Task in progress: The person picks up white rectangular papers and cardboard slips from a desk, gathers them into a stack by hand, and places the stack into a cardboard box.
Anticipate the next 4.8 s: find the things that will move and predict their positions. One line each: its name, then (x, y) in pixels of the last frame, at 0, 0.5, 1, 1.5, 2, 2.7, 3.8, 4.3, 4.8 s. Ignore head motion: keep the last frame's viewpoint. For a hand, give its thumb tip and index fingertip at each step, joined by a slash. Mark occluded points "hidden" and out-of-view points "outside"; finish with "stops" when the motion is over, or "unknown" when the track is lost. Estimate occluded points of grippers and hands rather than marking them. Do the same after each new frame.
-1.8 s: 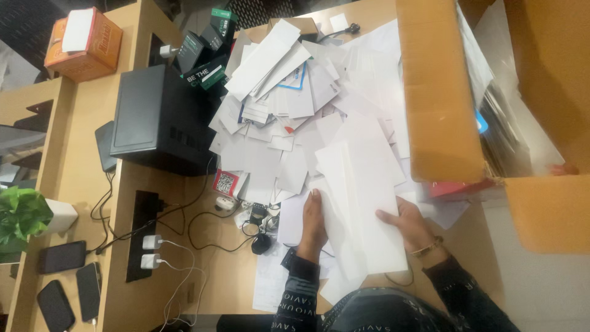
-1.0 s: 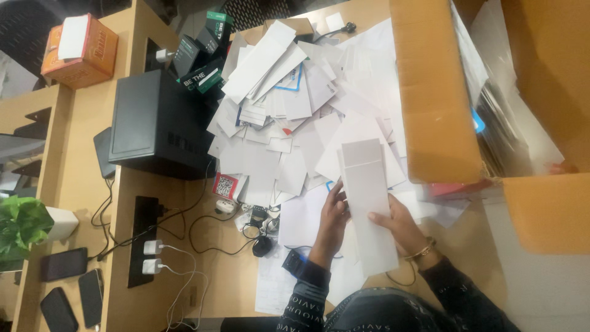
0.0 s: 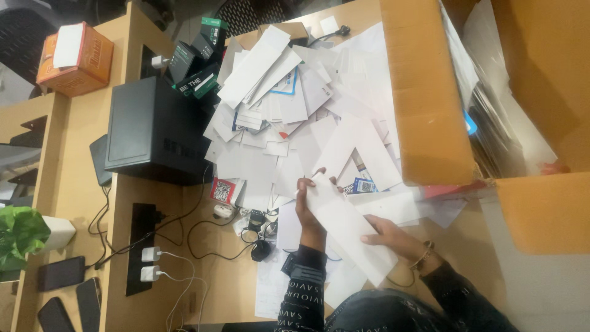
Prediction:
stack of long white paper slips: (350, 228) (343, 205) (331, 204) (487, 77) hidden hidden hidden hidden hidden
stack of white rectangular papers: (355, 148) (355, 148) (355, 148) (355, 148) (355, 148) (349, 144) (325, 185) (349, 200) (351, 199)
left hand: (301, 187)/(312, 187) (314, 192)/(300, 172) (293, 169)/(309, 139) (384, 210)/(369, 138) (341, 190)/(345, 147) (317, 174)/(296, 165) (314, 201)/(319, 190) (327, 224)/(342, 210) (354, 239)/(336, 206)
right hand: (360, 238)/(353, 220) (394, 197)/(384, 197) (376, 240)/(363, 234) (477, 157)/(457, 138) (352, 214)/(342, 184) (363, 161)/(383, 150) (334, 203)/(338, 186) (367, 210)/(364, 195) (368, 221)/(370, 203)

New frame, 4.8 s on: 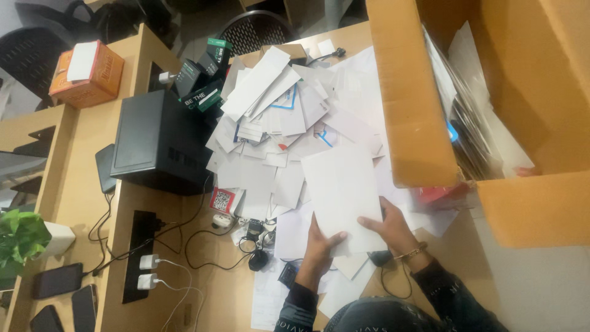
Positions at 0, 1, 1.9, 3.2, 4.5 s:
stack of white rectangular papers: (344, 199) (337, 154) hidden hidden hidden
stack of white cardboard slips: hidden hidden hidden (314, 161) (344, 185)
left hand: (346, 235)/(330, 205) (333, 196)/(301, 158) (313, 169)/(323, 153) (315, 177)/(314, 178) (345, 213)/(342, 207)
right hand: (360, 220)/(362, 203) (354, 211)/(348, 201) (357, 194)/(360, 173) (328, 172)/(331, 171) (365, 208)/(370, 195)

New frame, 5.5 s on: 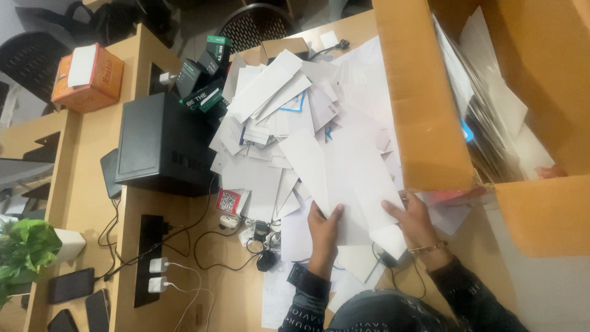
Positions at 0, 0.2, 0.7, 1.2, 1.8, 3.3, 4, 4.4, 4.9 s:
stack of white cardboard slips: (346, 187) (342, 187) (355, 183) (357, 188) (350, 165) (540, 37) (569, 21) (542, 53) hidden
left hand: (342, 207)/(332, 198) (340, 204)/(326, 194) (324, 199)/(337, 197) (351, 218)/(348, 207) (344, 211)/(328, 174) (365, 212)/(357, 176) (454, 195)/(483, 167) (448, 193)/(480, 165) (413, 215)/(430, 187)
right hand: (384, 203)/(387, 196) (373, 222)/(375, 200) (375, 210)/(371, 199) (372, 209)/(368, 199) (371, 212)/(366, 195) (459, 208)/(480, 166) (570, 96)/outside (564, 94)/outside (518, 145)/(556, 117)

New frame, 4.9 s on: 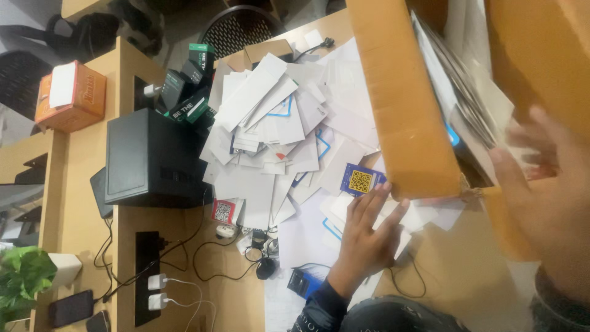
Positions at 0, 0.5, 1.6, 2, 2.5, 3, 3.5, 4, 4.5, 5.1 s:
thick bundle of white paper slips: (261, 101) (261, 101) (277, 128) (293, 174) (323, 216) (330, 226) (329, 213) (347, 206) (358, 222) (338, 241)
left hand: (395, 227)/(408, 201) (270, 165)/(262, 152) (275, 151)/(243, 136) (299, 199)/(272, 187) (321, 235)/(321, 232) (338, 241)/(330, 230) (326, 236)/(331, 235) (365, 250)/(350, 233) (327, 243)/(290, 238) (327, 251)/(357, 229)
right hand: (489, 159)/(523, 129) (304, 165)/(309, 155) (293, 139)/(302, 135) (317, 185)/(322, 180) (353, 225)/(354, 221) (343, 229)/(356, 210) (334, 243)/(351, 231) (346, 230)/(349, 230) (367, 242)/(360, 229) (364, 264)/(340, 247)

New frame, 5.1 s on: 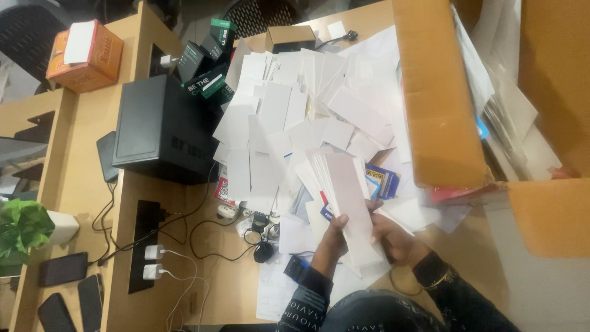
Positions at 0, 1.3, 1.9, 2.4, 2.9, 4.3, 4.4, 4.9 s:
thick bundle of white paper slips: (352, 212) (355, 227) (361, 222) (359, 195) (358, 198) (350, 174) (348, 177) (352, 180)
left hand: (343, 218)/(372, 204) (315, 174)/(324, 153) (334, 204)/(352, 188) (342, 223)/(359, 206) (353, 235)/(354, 203) (337, 228)/(328, 179) stops
right hand: (374, 238)/(351, 221) (359, 241)/(346, 224) (362, 222)/(356, 211) (370, 185)/(366, 178) (367, 186)/(368, 176) (374, 200)/(374, 181) (376, 197)/(373, 179) (385, 193)/(380, 183)

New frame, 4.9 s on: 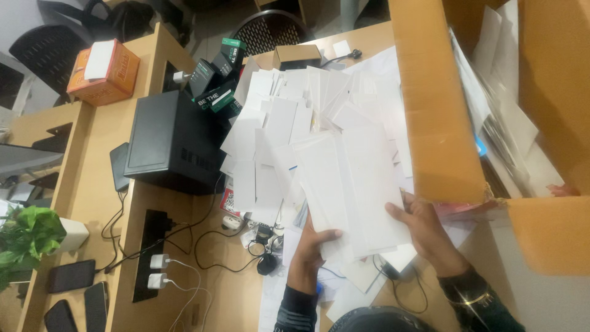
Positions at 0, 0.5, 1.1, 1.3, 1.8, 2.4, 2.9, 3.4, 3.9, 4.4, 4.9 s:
left hand: (338, 235)/(329, 192) (341, 232)/(331, 191) (343, 231)/(329, 189) (345, 230)/(333, 191) (340, 227)/(330, 190) (335, 228)/(328, 190) (338, 226)/(326, 190) (345, 226)/(331, 190) (344, 231)/(328, 190) (335, 224)/(324, 190) (338, 224)/(329, 192)
right hand: (385, 205)/(381, 195) (386, 210)/(382, 202) (385, 220)/(382, 207) (381, 222)/(376, 206) (384, 219)/(380, 202) (384, 214)/(382, 197) (382, 215)/(380, 196) (377, 219)/(373, 202) (377, 216)/(377, 191) (385, 214)/(385, 193) (377, 219)/(377, 195)

